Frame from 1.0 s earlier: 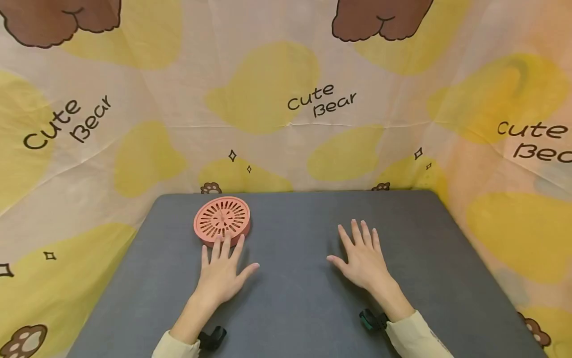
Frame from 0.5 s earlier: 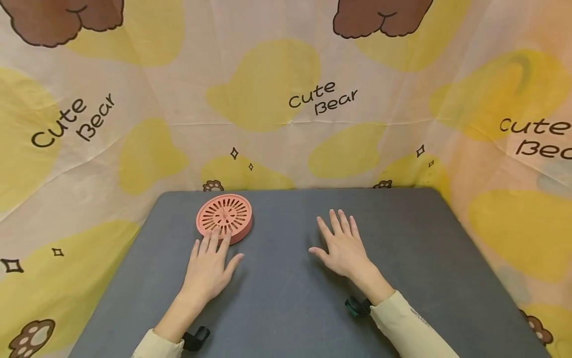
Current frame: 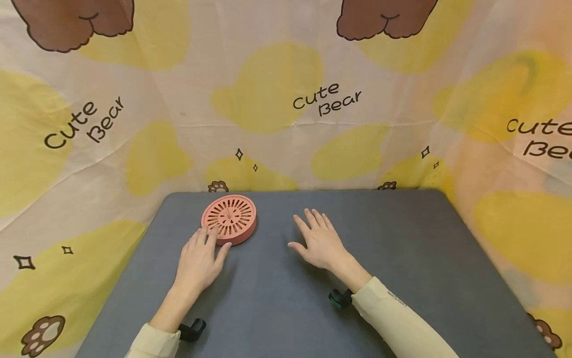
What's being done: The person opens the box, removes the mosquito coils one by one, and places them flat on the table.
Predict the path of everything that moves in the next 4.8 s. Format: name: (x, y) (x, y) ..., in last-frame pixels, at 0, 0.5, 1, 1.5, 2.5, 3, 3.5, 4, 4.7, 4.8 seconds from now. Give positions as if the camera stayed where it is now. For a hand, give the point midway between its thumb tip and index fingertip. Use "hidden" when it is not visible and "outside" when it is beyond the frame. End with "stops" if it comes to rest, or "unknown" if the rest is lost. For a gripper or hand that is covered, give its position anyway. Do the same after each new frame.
round pink box base: (230, 223) (230, 223) (230, 223) (231, 224) (233, 223) (252, 221) (272, 225) (289, 232) (308, 241) (308, 241)
pink slotted lid: (229, 217) (229, 217) (229, 217) (230, 216) (233, 216) (251, 214) (272, 220) (289, 227) (308, 236) (308, 236)
left hand: (218, 237) (207, 226) (203, 218) (206, 216) (211, 216) (230, 214) (251, 218) (267, 226) (285, 234) (287, 235)
right hand: (289, 230) (268, 220) (256, 216) (243, 215) (247, 214) (265, 213) (287, 220) (305, 226) (322, 236) (323, 236)

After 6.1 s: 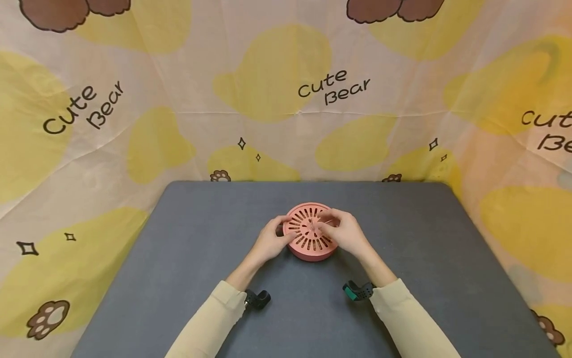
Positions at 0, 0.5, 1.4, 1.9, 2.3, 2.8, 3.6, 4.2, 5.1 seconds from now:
pink slotted lid: (312, 229) (311, 229) (319, 227) (342, 219) (356, 209) (357, 198) (349, 202) stops
right hand: (314, 220) (305, 221) (315, 219) (336, 212) (352, 201) (354, 190) (345, 194) (347, 191) (320, 205)

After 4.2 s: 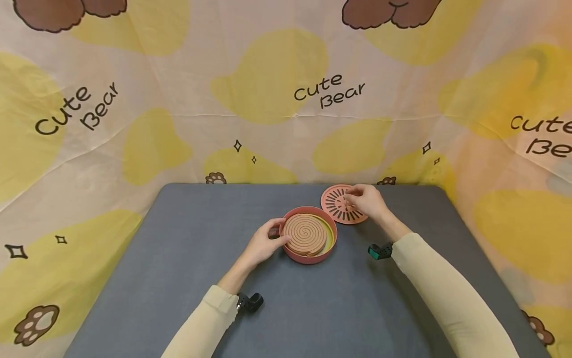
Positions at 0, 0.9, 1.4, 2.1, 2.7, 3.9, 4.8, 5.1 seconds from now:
tan spiral mosquito coil: (305, 233) (305, 233) (305, 233) (304, 234) (306, 235) (317, 229) (359, 218) (376, 215)
right hand: (342, 194) (316, 207) (302, 214) (297, 222) (299, 221) (317, 212) (363, 203) (382, 201)

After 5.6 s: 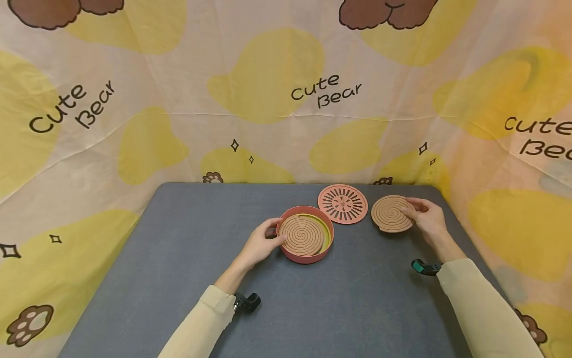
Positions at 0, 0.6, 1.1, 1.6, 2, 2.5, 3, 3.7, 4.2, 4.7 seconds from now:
right hand: (401, 204) (407, 209) (405, 207) (379, 206) (358, 207) (336, 207) (319, 211) (303, 215) (298, 218) (296, 220)

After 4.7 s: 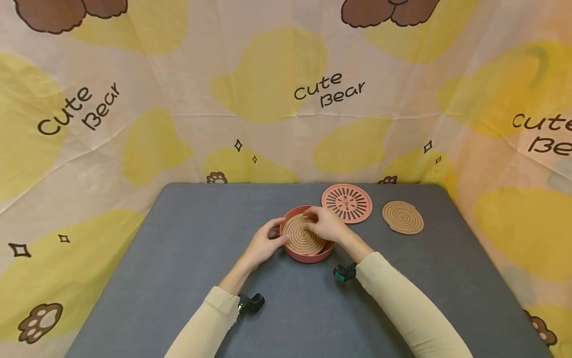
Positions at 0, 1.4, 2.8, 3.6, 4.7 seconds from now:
tan spiral mosquito coil: (305, 234) (306, 234) (315, 229) (341, 227) (396, 233)
right hand: (300, 220) (302, 221) (318, 217) (346, 215) (403, 225)

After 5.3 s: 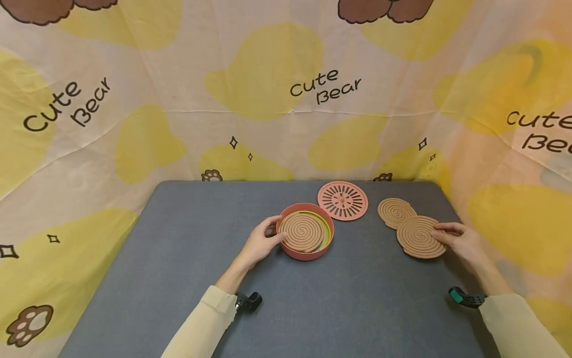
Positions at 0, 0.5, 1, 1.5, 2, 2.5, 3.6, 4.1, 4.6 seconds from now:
tan spiral mosquito coil: (422, 237) (437, 243) stops
right hand: (428, 230) (442, 238) (448, 239) (431, 231) (399, 223) (371, 220) (338, 211) (322, 210) (310, 213)

